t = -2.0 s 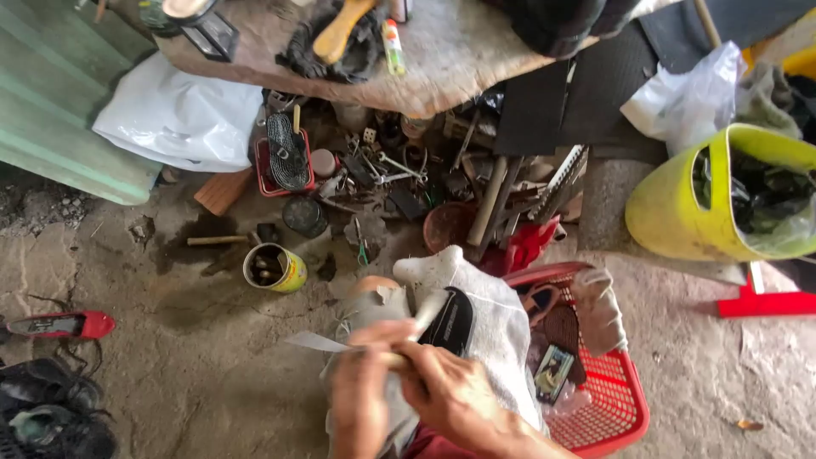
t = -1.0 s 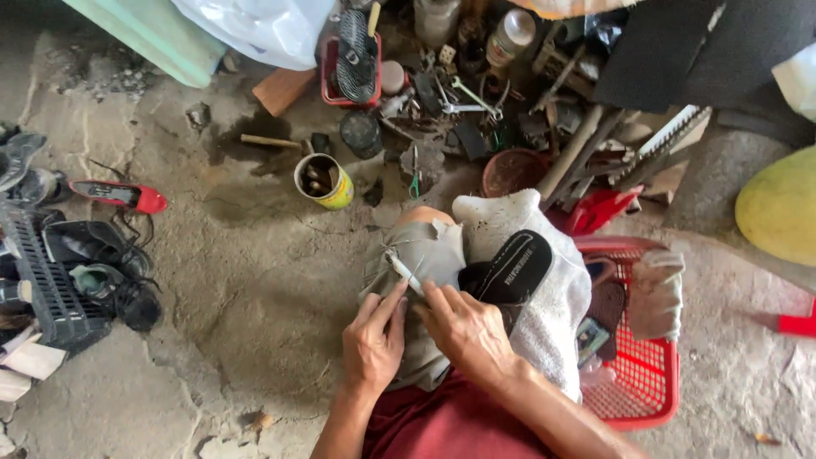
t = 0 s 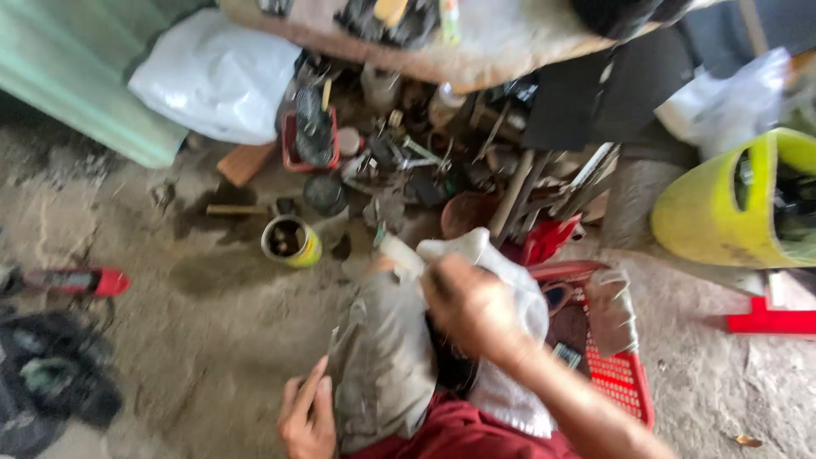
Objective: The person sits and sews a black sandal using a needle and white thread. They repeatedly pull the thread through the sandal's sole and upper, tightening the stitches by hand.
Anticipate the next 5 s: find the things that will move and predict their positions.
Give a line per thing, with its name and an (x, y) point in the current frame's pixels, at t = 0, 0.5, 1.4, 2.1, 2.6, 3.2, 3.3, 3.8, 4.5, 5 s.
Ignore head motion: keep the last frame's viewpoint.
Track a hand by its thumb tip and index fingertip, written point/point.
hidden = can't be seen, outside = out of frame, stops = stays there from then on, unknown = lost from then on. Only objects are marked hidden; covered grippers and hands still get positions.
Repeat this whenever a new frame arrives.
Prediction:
black sandal: (453, 363) (453, 363) (471, 316) (474, 319) (469, 322) (446, 313) (439, 312) (427, 323) (431, 331) (431, 331)
wooden-handled stitching awl: hidden hidden (478, 308) (480, 307) (477, 306) (438, 296) (434, 291) hidden hidden (416, 301)
white thread: hidden hidden (485, 254) (485, 254) (485, 254) (485, 254) (485, 254) (485, 254) (455, 294) (445, 290)
flat steel knife: (405, 258) (517, 12) hidden hidden hidden hidden hidden hidden hidden hidden
left hand: (327, 385)/(325, 366) (361, 353)/(358, 339) (453, 340)/(471, 312) (453, 337)/(473, 311) (444, 338)/(468, 308) (403, 322)/(430, 294) (404, 307)/(429, 295) (401, 305)/(427, 304) (421, 300)/(417, 298) (425, 310)/(401, 307)
right hand: (430, 279)/(438, 277) (517, 91)/(520, 77) (487, 326)/(482, 332) (486, 330)/(484, 337) (482, 333)/(486, 342) (443, 319)/(457, 322) (432, 321)/(451, 324) (422, 331)/(438, 336) (486, 319)/(473, 326) (462, 310)/(451, 269)

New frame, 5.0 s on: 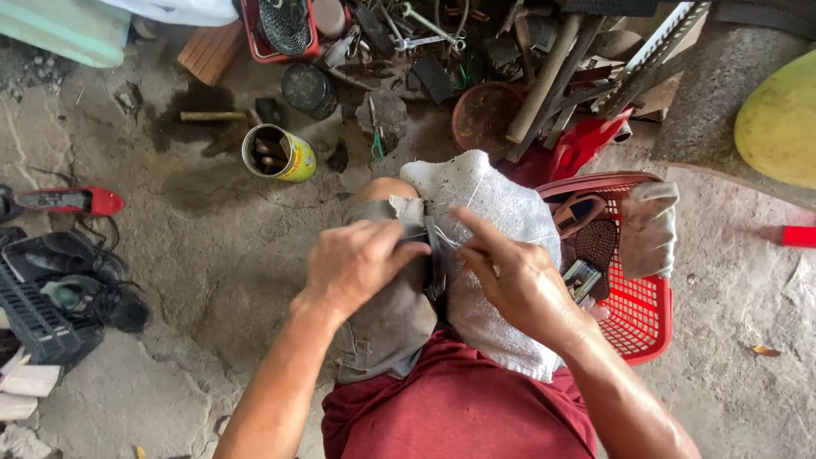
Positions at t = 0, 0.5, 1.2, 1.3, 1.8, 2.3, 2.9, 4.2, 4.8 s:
black sandal: (436, 270) (436, 270) (430, 261) (435, 261) (451, 271) (437, 267) (432, 268) (450, 248) (474, 260)
wooden-handled stitching awl: (414, 237) (382, 243) (407, 274) (418, 252) (429, 244) (94, 419) (418, 244) (447, 259) (446, 239)
white thread: (446, 237) (399, 233) (403, 267) (416, 248) (441, 224) (258, 297) (424, 236) (347, 256) (388, 239)
left hand: (425, 249)/(397, 243) (387, 256)/(373, 279) (416, 292)/(396, 320) (415, 264)/(394, 290) (452, 247)/(449, 249) (42, 416)/(57, 416) (423, 249)/(431, 235) (452, 250)/(461, 238) (434, 263)/(447, 224)
right hand: (469, 253)/(457, 203) (539, 286)/(516, 290) (441, 262)/(456, 261) (447, 254)/(469, 260) (467, 244)/(483, 260) (460, 257)/(480, 253) (468, 234)/(459, 218) (463, 266)/(490, 279) (493, 245)/(503, 247)

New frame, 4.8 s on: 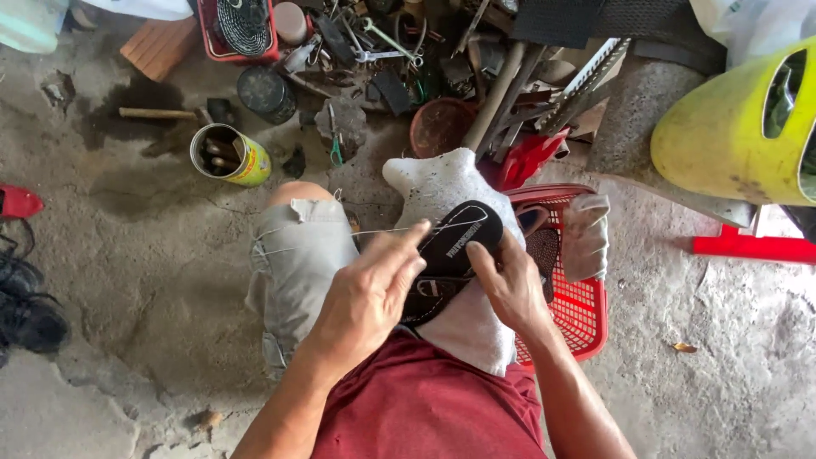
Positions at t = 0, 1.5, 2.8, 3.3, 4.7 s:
black sandal: (449, 261) (423, 259) (409, 273) stops
wooden-handled stitching awl: (428, 236) (421, 216) hidden hidden (394, 251)
white thread: (376, 232) (422, 213) (433, 242) (429, 237) (407, 232)
left hand: (417, 259)/(430, 221) (392, 226)/(418, 218) (395, 224)/(404, 218) (409, 231)/(400, 229) (403, 259)/(401, 265)
right hand: (468, 247)/(475, 251) (423, 244)/(445, 252) (447, 258)/(440, 248) (442, 243)/(429, 211) (422, 249)/(443, 259)

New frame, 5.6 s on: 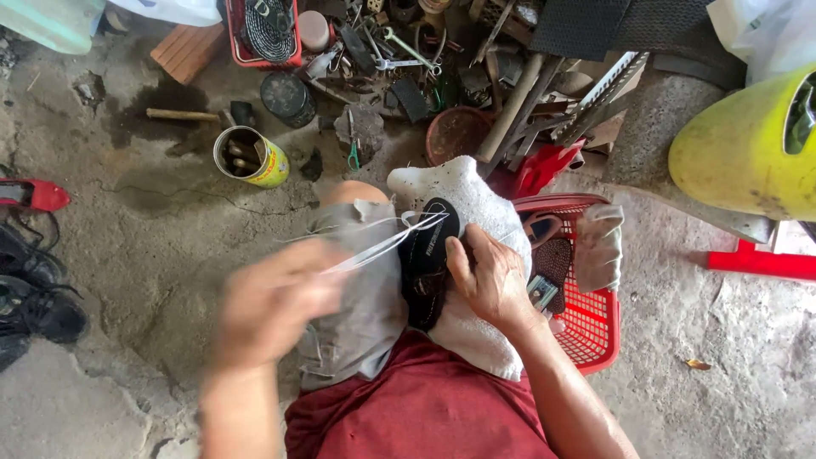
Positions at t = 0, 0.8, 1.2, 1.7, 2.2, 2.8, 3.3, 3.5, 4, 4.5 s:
black sandal: (428, 264) (427, 264) (427, 264) (443, 255) (477, 282) (474, 281) (469, 288) (468, 294) (451, 291) (445, 282)
wooden-handled stitching awl: (325, 274) (420, 252) (423, 253) (446, 242) (471, 230) (494, 221) (494, 226) (497, 232) hidden hidden
white thread: (383, 245) (421, 230) (350, 228) (355, 249) (435, 216) (428, 216) (428, 216) (428, 216) (446, 218) (462, 221)
left hand: (328, 282)/(336, 286) (408, 245)/(426, 229) (425, 247)/(443, 232) (440, 244)/(461, 230) (443, 266)/(462, 229) (458, 253)/(493, 218) (451, 259)/(490, 225) (450, 254)/(491, 232) (445, 240)/(484, 221) (407, 216)/(426, 202)
right hand: (449, 240)/(465, 258) (458, 226)/(461, 227) (440, 250)/(451, 241) (445, 255)/(468, 262) (493, 243)/(494, 245) (490, 247)/(493, 246) (487, 255)/(494, 250) (486, 260)/(501, 259) (473, 258)/(495, 261) (547, 213)/(528, 203)

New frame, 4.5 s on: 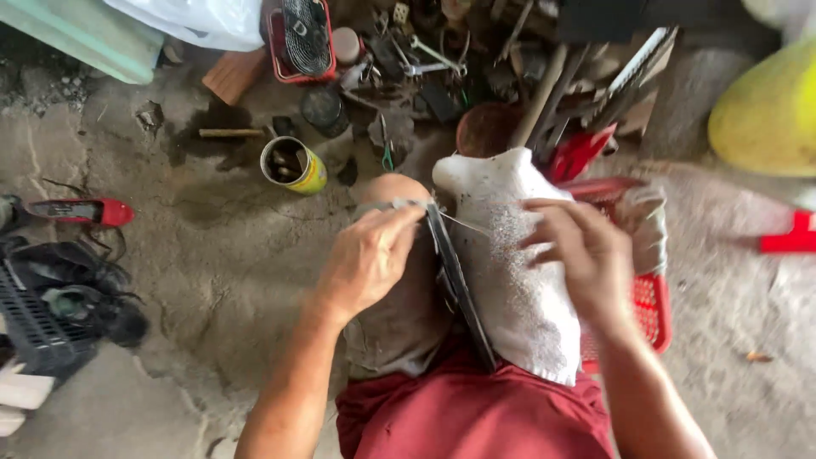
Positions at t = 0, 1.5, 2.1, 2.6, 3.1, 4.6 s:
black sandal: (456, 287) (456, 287) (456, 287) (454, 281) (459, 280) (455, 261)
wooden-handled stitching awl: hidden (425, 224) (380, 242) (411, 226) (431, 236) (455, 227)
white thread: (465, 226) (449, 201) (424, 217) (423, 209) (428, 218) (390, 221)
left hand: (410, 224)/(429, 209) (436, 232)/(409, 227) (408, 240)/(393, 256) (421, 232)/(426, 243) (426, 229)/(410, 246) (448, 223)/(457, 224)
right hand: (551, 213)/(531, 204) (469, 230)/(450, 181) (529, 243)/(518, 220) (455, 232)/(460, 205) (465, 231)/(479, 247) (483, 201)/(494, 205)

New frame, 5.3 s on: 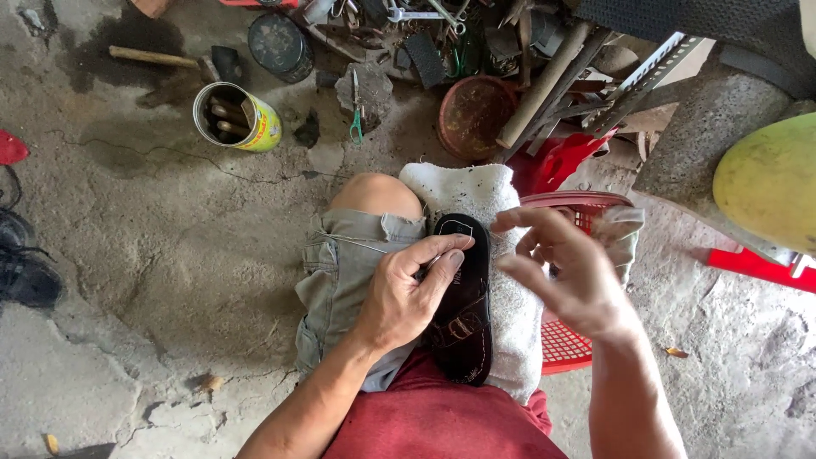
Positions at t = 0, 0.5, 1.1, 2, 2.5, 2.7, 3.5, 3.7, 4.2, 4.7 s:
black sandal: (462, 301) (462, 300) (470, 289) (472, 288) (456, 275) (453, 278) (450, 314) stops
wooden-handled stitching awl: (440, 259) (441, 257) (450, 239) (478, 237) (457, 237) hidden hidden hidden (428, 241) (378, 252)
white thread: (370, 245) (365, 241) (418, 226) (453, 222) (453, 222) (453, 222) (473, 243) (475, 252) (462, 250) (467, 241)
left hand: (458, 257)/(471, 243) (462, 253)/(476, 240) (425, 274)/(438, 237) (434, 278)/(470, 238) (409, 256)/(445, 233) (417, 255)/(455, 230) (418, 226)/(431, 225) (429, 225)/(438, 224) (439, 256)/(429, 239) (400, 266)/(364, 275)
right hand: (498, 269)/(501, 220) (482, 262)/(501, 274) (478, 269)/(489, 254) (482, 266)/(487, 247) (456, 274)/(471, 245) (453, 271)/(469, 240) (491, 262)/(485, 251) (531, 260)/(507, 262) (498, 272)/(495, 208) (541, 269)/(521, 252)

